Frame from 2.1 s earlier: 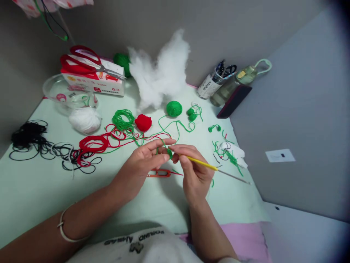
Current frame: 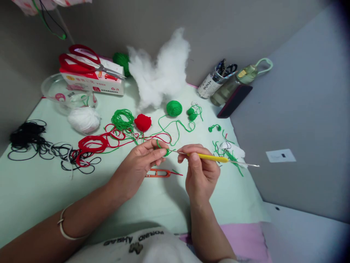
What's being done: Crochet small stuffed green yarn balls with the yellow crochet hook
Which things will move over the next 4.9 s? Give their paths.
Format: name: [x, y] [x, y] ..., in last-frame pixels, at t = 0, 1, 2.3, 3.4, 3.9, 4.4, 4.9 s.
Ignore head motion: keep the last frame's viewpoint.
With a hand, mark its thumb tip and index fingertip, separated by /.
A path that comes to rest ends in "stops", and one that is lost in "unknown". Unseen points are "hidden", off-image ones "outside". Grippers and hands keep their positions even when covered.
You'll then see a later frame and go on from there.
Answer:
yellow crochet hook: [211, 158] [210, 154] [208, 153] [201, 158] [205, 154] [202, 158] [205, 161]
left hand: [168, 149]/[167, 150] [171, 152]/[169, 148] [170, 152]/[167, 149] [171, 152]/[169, 138] [168, 151]/[167, 140] [169, 152]/[167, 136] [164, 149]/[167, 136]
right hand: [192, 152]/[184, 152] [192, 149]/[184, 150] [191, 150]/[183, 150] [183, 152]/[176, 152] [189, 151]/[182, 150] [184, 152]/[177, 149] [184, 158]/[175, 156]

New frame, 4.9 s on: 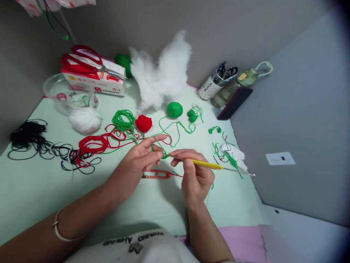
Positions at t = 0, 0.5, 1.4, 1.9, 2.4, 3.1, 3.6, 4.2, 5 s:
yellow crochet hook: [206, 164] [213, 165] [205, 158] [207, 170] [184, 182] [202, 155] [191, 155] [194, 154] [186, 155]
small green crochet piece: [165, 155] [167, 154] [171, 156] [169, 155] [168, 155] [173, 155] [167, 156] [171, 155] [166, 158]
loose coil of green yarn: [124, 120] [124, 120] [124, 120] [127, 126] stops
left hand: [165, 151]/[168, 137] [168, 151]/[172, 142] [171, 154]/[176, 144] [169, 152]/[174, 145] [171, 152]/[175, 144] [175, 158]/[176, 142] [168, 160]/[169, 137] [170, 161]/[169, 137] [151, 153]/[164, 137]
right hand: [185, 160]/[176, 158] [187, 159]/[180, 156] [186, 153]/[179, 152] [183, 160]/[175, 155] [175, 161]/[169, 154] [185, 151]/[179, 148] [170, 155]/[170, 151] [173, 152]/[177, 151] [167, 160]/[172, 156]

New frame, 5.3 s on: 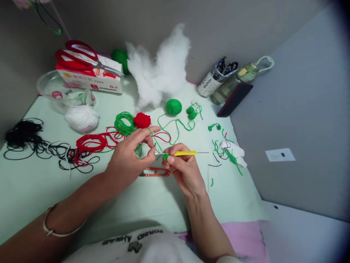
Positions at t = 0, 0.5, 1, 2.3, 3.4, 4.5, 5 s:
yellow crochet hook: [185, 153] [197, 156] [201, 158] [213, 155] [211, 157] [190, 184] [183, 181]
small green crochet piece: [166, 157] [173, 150] [168, 153] [169, 153] [165, 149] [167, 153] [163, 152]
left hand: [152, 150]/[160, 136] [163, 148]/[167, 137] [170, 151]/[167, 132] [169, 149]/[169, 135] [167, 148]/[171, 139] [169, 151]/[175, 139] [170, 150]/[173, 138]
right hand: [167, 158]/[173, 155] [173, 152]/[179, 152] [181, 152]/[175, 149] [192, 152]/[183, 154] [190, 151]/[181, 150] [176, 162]/[167, 156] [173, 159]/[165, 152]

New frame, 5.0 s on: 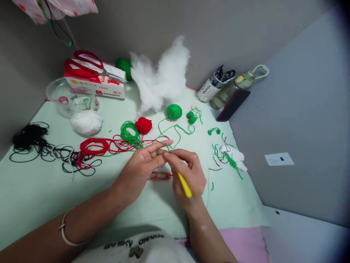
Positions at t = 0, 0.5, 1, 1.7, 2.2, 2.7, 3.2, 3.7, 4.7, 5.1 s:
yellow crochet hook: [184, 184] [204, 161] [205, 156] [205, 169] [198, 178] [176, 194] [200, 161] [204, 155] [192, 162] [193, 163]
loose coil of green yarn: [130, 132] [130, 132] [130, 132] [130, 132] [130, 132] [130, 132] [130, 135] [133, 139] stops
left hand: [171, 153]/[174, 141] [171, 153]/[174, 144] [171, 154]/[174, 144] [166, 154]/[168, 143] [163, 156]/[168, 146] [169, 153]/[171, 140] [167, 156]/[173, 142] [170, 156]/[176, 145] [171, 159]/[172, 146] [168, 161]/[172, 143]
right hand: [174, 162]/[167, 155] [184, 155]/[177, 153] [190, 152]/[182, 152] [183, 159]/[174, 160] [177, 165]/[168, 165] [172, 166]/[162, 159] [182, 156]/[175, 157] [190, 152]/[183, 154] [168, 158]/[171, 155] [168, 158]/[172, 158]

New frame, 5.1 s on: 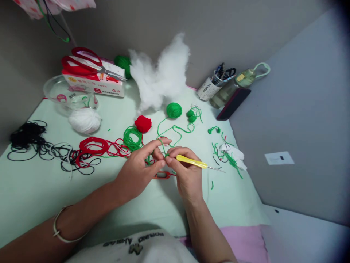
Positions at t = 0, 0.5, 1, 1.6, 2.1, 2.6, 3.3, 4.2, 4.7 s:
yellow crochet hook: [192, 161] [194, 157] [194, 165] [202, 171] [202, 187] [212, 155] [204, 149] [203, 152] [202, 155]
small green crochet piece: [166, 157] [170, 152] [167, 151] [173, 150] [176, 149] [179, 152] [171, 148] [167, 144] [173, 148]
left hand: [167, 160]/[171, 142] [169, 151]/[170, 140] [168, 149]/[166, 133] [175, 146]/[175, 133] [185, 153]/[183, 134] [180, 146]/[177, 127] [174, 144]/[169, 125] [171, 140]/[170, 127] [175, 147]/[176, 134]
right hand: [167, 156]/[171, 157] [173, 152]/[175, 150] [177, 154]/[174, 149] [181, 158]/[176, 152] [187, 161]/[183, 151] [188, 148]/[183, 145] [187, 144]/[180, 144] [185, 148]/[177, 143] [183, 146]/[177, 143]

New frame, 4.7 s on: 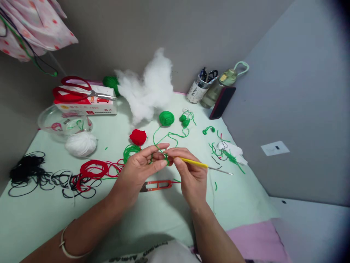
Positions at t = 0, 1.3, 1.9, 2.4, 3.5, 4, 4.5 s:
yellow crochet hook: [194, 163] [202, 182] [203, 174] [202, 160] [203, 154] [200, 159] [200, 158]
right hand: [176, 156]/[169, 155] [181, 171]/[170, 168] [181, 167]/[171, 161] [185, 158]/[176, 159] [189, 153]/[181, 154] [183, 157]/[175, 157] [185, 157]/[178, 157]

